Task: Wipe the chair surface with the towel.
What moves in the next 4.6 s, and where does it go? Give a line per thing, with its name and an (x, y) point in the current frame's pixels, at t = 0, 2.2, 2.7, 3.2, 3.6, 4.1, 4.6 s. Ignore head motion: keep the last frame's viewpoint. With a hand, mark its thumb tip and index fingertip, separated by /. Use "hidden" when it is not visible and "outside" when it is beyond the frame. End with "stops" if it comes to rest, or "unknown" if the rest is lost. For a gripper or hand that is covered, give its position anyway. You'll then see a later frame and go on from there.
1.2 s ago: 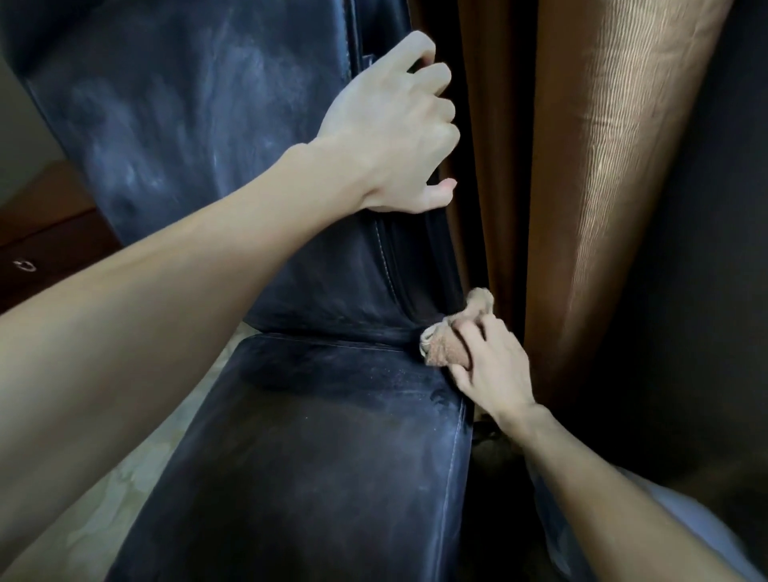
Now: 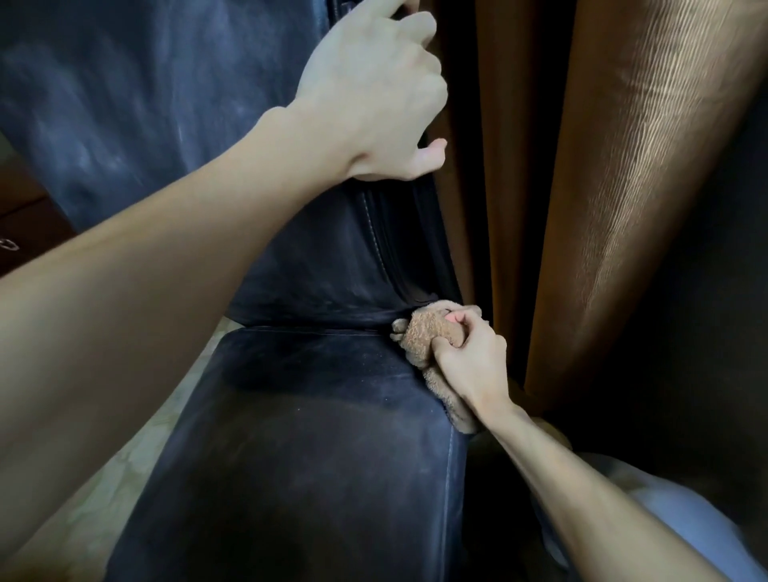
beige towel: hidden (461, 385) (496, 400) (453, 396) (410, 383) (409, 382) outside
black leather swivel chair: hidden hidden (365, 492) (315, 471) (294, 502) (299, 541) (310, 492)

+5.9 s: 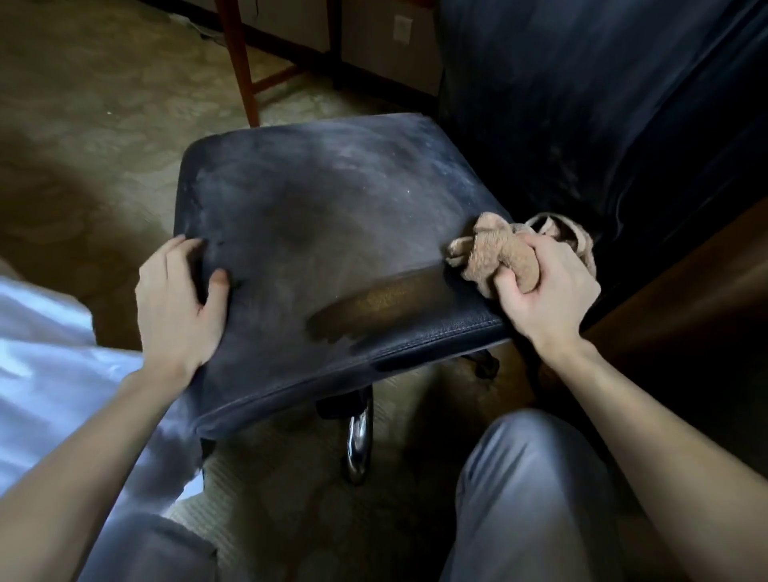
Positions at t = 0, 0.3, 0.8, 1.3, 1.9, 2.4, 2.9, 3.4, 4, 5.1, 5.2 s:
beige towel: (510, 252) (411, 322) (563, 280) (372, 378) (461, 310) (348, 387) (239, 451) (338, 330) (190, 419) (209, 385) (206, 387)
black leather swivel chair: (354, 246) (367, 250) (360, 255) (368, 251) (359, 259) (355, 259) (356, 263) (333, 270) (337, 260) (295, 284) (298, 280)
left hand: (219, 271)/(200, 246) (190, 279)/(170, 271) (196, 298)/(205, 307) (203, 311)/(199, 315) (212, 326)/(195, 327) (214, 334)/(199, 334) (219, 327)/(211, 335) (205, 350)/(254, 349) (238, 366)/(266, 356) (183, 378)/(243, 371) (184, 379)/(242, 372)
right hand: (507, 261)/(514, 236) (372, 341)/(390, 313) (546, 292)/(586, 285) (330, 405)/(379, 370) (431, 332)/(480, 312) (335, 415)/(382, 377) (219, 493)/(245, 452) (339, 361)/(353, 297) (206, 452)/(192, 390) (201, 424)/(171, 400) (195, 432)/(171, 409)

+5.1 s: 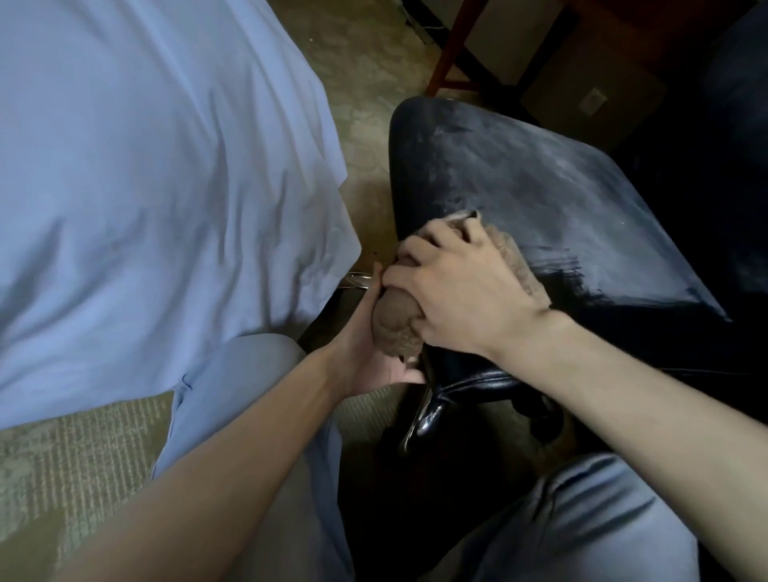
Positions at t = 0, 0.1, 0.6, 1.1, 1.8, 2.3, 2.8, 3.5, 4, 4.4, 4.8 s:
beige towel: (432, 288) (433, 288) (443, 327) (431, 289) (424, 257) (531, 376) (457, 312) (381, 269) (431, 311) (511, 359) (378, 249)
left hand: (380, 272)/(439, 296) (379, 273)/(434, 296) (399, 278)/(443, 285) (395, 258)/(426, 289) (349, 240)/(413, 265) (357, 230)/(416, 260) (341, 244)/(407, 250) (325, 239)/(382, 240) (320, 233)/(381, 264) (413, 267)/(418, 275) (337, 251)/(377, 247)
right hand: (410, 317)/(385, 282) (406, 320)/(384, 289) (428, 360)/(405, 326) (436, 328)/(418, 287) (428, 287)/(414, 250) (529, 420)/(493, 387) (449, 340)/(426, 323) (382, 286)/(359, 265) (444, 334)/(420, 308) (524, 380)/(504, 350) (374, 274)/(358, 226)

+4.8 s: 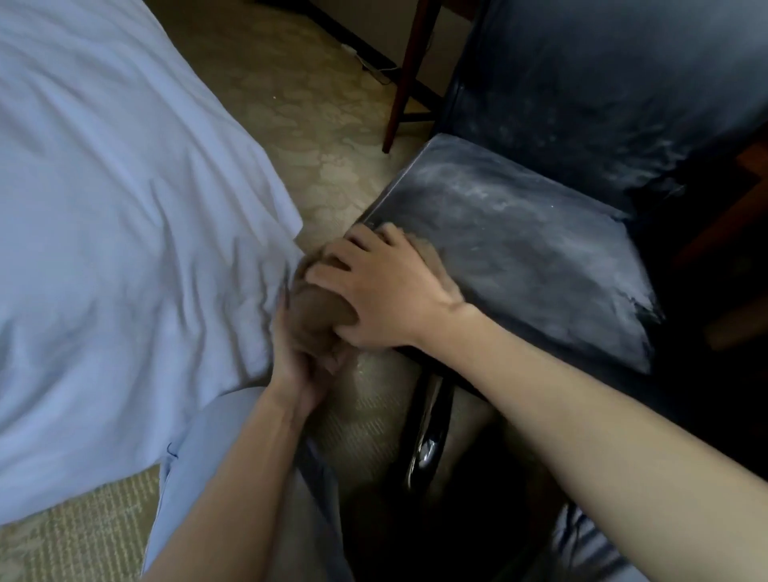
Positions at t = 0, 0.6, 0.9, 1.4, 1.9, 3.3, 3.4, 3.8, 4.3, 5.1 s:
beige towel: (336, 294) (451, 350) (483, 369) (363, 262) (410, 311) (384, 159) (384, 155) (384, 163) (401, 158) (453, 142)
black leather swivel chair: (510, 264) (517, 268) (521, 276) (545, 273) (549, 261) (492, 195) (494, 188) (502, 214) (518, 214) (514, 251)
left hand: (302, 299)/(341, 289) (331, 282)/(370, 289) (386, 297)/(380, 289) (337, 298)/(372, 314) (359, 235)/(370, 247) (396, 144)/(366, 149) (395, 146)/(361, 140) (408, 184)/(354, 151) (425, 215)/(364, 175) (390, 167)/(389, 168)
right hand: (334, 319)/(313, 275) (465, 384)/(440, 336) (499, 395)/(476, 347) (360, 282)/(358, 236) (416, 332)/(408, 282) (377, 161)/(380, 150) (379, 155)/(383, 148) (383, 161)/(385, 148) (398, 163)/(403, 142) (451, 131)/(468, 98)

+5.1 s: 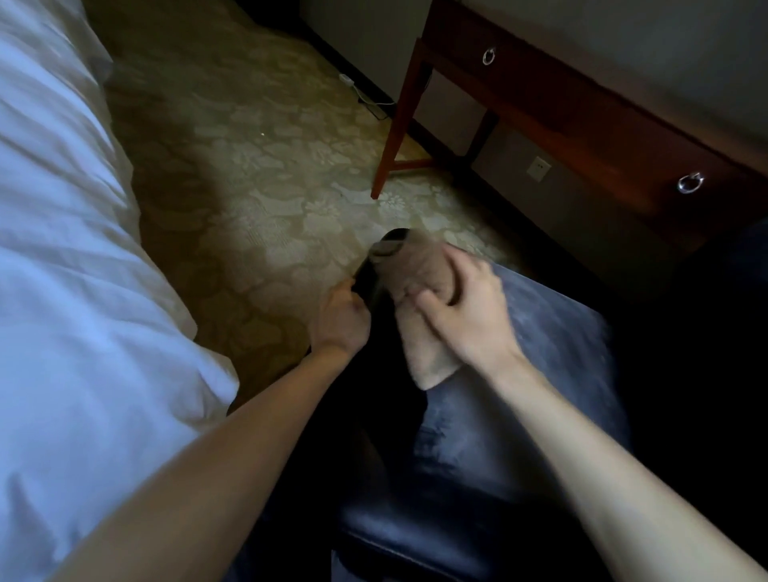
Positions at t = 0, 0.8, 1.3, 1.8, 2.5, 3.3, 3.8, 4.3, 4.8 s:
beige towel: (418, 300) (417, 232) (415, 249) (425, 394) (430, 334) (496, 437) (481, 371) (485, 294) (501, 369)
black leather swivel chair: (486, 402) (460, 379) (468, 391) (475, 407) (490, 420) (506, 439) (494, 426) (484, 413) (486, 424)
left hand: (354, 294)/(355, 287) (358, 293)/(349, 276) (380, 290)/(347, 283) (358, 290)/(349, 299) (369, 344)/(359, 304) (418, 335)/(412, 309) (421, 358)/(422, 312) (431, 358)/(427, 322) (361, 319)/(375, 299)
right hand: (415, 292)/(438, 248) (416, 237)/(428, 220) (416, 264)/(428, 245) (440, 395)/(433, 369) (417, 368)/(427, 318) (483, 524)/(498, 423) (463, 387)/(482, 349) (469, 296)/(495, 280) (501, 378)/(517, 373)

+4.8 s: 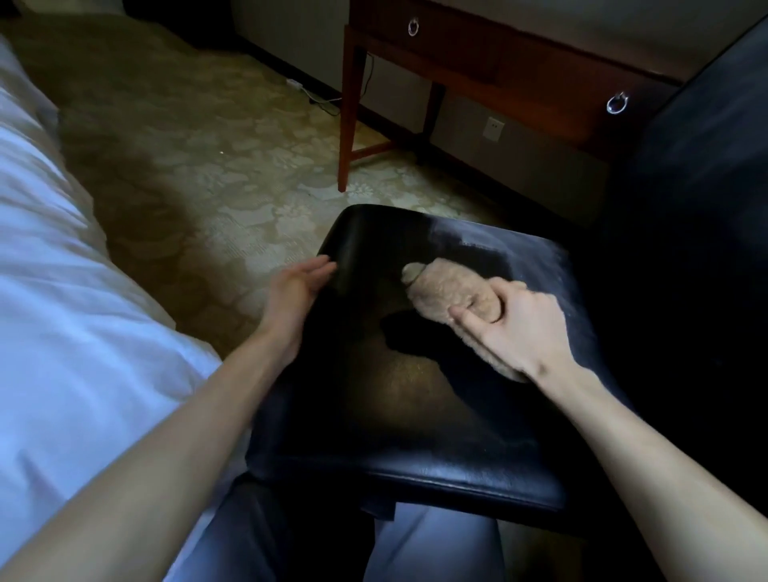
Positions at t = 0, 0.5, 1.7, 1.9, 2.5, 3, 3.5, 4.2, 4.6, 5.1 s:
beige towel: (456, 300) (348, 296) (334, 248) (347, 296) (403, 352) (442, 254) (386, 251) (469, 223) (447, 247) (456, 220)
black leather swivel chair: (456, 354) (460, 354) (435, 340) (455, 352) (475, 357) (478, 359) (467, 349) (456, 334) (456, 339) (444, 325)
left hand: (322, 283)/(333, 264) (242, 267)/(298, 291) (326, 297)/(317, 286) (322, 310)/(314, 284) (346, 269)/(358, 265) (345, 228)/(350, 264) (334, 233)/(341, 260) (378, 247)/(363, 240) (413, 249)/(405, 222) (438, 255)/(405, 221)
right hand: (456, 306)/(474, 302) (337, 317)/(356, 287) (335, 272)/(339, 236) (358, 331)/(351, 295) (421, 401)/(425, 330) (434, 280)/(456, 249) (390, 272)/(399, 229) (473, 243)/(498, 227) (439, 275)/(458, 246) (463, 234)/(482, 224)

